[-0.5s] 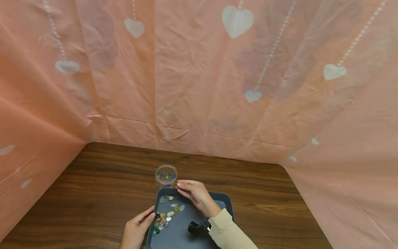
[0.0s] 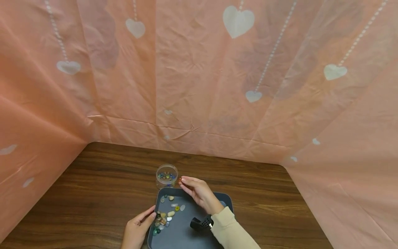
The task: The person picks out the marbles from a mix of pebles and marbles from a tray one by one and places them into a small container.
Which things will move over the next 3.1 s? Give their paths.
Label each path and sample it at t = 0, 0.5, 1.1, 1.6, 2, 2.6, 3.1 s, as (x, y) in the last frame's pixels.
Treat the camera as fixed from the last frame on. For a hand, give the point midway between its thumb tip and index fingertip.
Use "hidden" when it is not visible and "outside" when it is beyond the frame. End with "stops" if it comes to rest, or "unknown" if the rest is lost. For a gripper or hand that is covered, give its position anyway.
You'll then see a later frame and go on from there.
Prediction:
small orange glass marble: (180, 182) (177, 170) (171, 171) (167, 173) (166, 174) (167, 175) hidden
right hand: (185, 179) (182, 169) (174, 170) (171, 173) (171, 175) (172, 174) (193, 177)

